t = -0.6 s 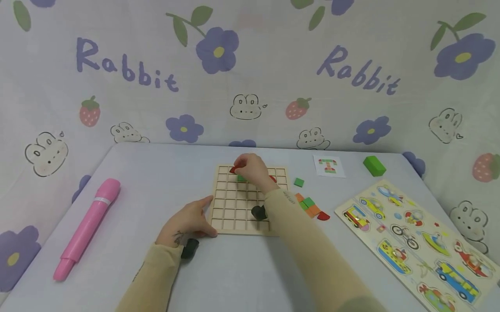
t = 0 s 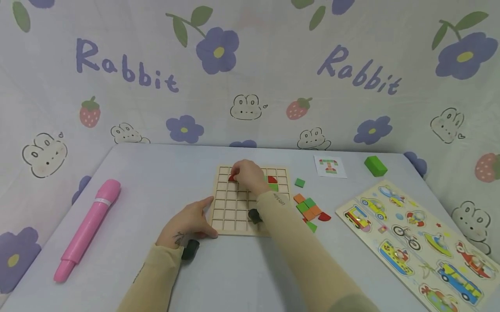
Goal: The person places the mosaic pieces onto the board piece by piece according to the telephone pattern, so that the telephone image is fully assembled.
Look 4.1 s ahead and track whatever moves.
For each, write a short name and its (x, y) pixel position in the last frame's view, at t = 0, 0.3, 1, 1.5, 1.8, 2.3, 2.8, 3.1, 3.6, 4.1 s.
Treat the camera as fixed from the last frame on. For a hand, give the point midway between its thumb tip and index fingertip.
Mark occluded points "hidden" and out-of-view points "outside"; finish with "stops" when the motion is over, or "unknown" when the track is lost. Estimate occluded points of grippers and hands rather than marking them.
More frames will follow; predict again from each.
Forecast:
green square mosaic piece: (300, 183) (300, 183) (300, 183) (300, 183) (300, 183) (299, 183) (299, 181) (289, 165) (255, 165) (236, 178)
right hand: (239, 175) (238, 174) (242, 165) (282, 158) (299, 166) (301, 180) (300, 179) (290, 165) (259, 165) (241, 176)

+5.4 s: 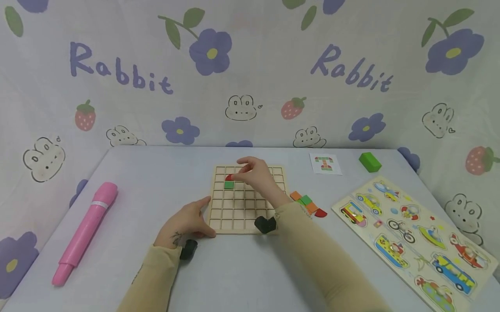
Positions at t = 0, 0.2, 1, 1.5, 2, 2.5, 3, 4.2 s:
orange square mosaic piece: (312, 207) (312, 207) (311, 207) (310, 207) (311, 207) (305, 189) (279, 177) (249, 184)
right hand: (240, 168) (255, 165) (307, 195) (311, 205) (310, 205) (304, 188) (280, 174) (253, 181)

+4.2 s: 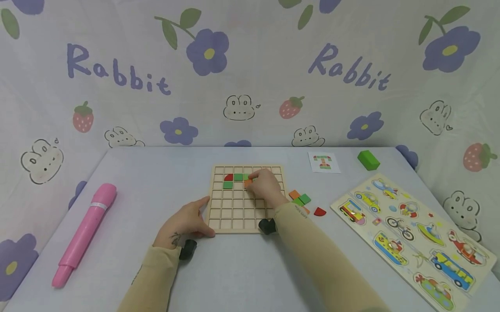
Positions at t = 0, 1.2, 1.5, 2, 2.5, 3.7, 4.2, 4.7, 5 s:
orange square mosaic piece: (304, 211) (304, 211) (302, 210) (302, 210) (302, 210) (266, 179) (250, 190) stops
right hand: (252, 181) (297, 186) (302, 202) (302, 208) (302, 208) (268, 176) (254, 186) stops

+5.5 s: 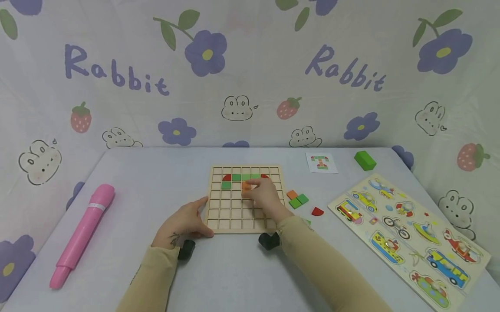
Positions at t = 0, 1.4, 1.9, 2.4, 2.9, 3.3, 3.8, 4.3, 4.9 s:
orange square mosaic piece: (291, 194) (291, 195) (290, 194) (285, 170) (262, 180) (252, 190) (249, 201) stops
right hand: (248, 184) (294, 192) (294, 193) (285, 170) (264, 177) (257, 186) (253, 197) (251, 199) (259, 189)

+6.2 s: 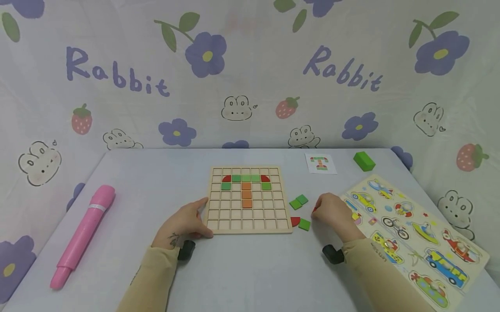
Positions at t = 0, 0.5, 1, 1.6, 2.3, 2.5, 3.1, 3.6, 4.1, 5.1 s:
red quarter-circle mosaic piece: (315, 211) (308, 196) (291, 169) (261, 187) (257, 202) stops
red quarter-circle mosaic piece: (295, 221) (295, 221) (295, 221) (295, 221) (295, 221) (295, 221) (295, 221) (295, 221) (294, 219) (249, 180)
right hand: (312, 209) (308, 194) (288, 167) (264, 185) (261, 198) (260, 198) (266, 191) (292, 208) (294, 216) (250, 175)

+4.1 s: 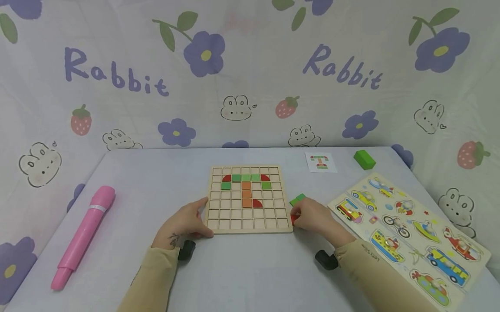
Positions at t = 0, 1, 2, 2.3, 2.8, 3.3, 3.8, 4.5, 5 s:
red quarter-circle mosaic piece: (295, 218) (249, 180) (235, 201) stops
green square mosaic piece: (304, 224) (304, 224) (304, 224) (304, 224) (304, 224) (304, 224) (304, 224) (306, 224) (303, 213)
right hand: (294, 215) (250, 175) (242, 196) (242, 198) (241, 198) (254, 179) (300, 201) (305, 219) (302, 209)

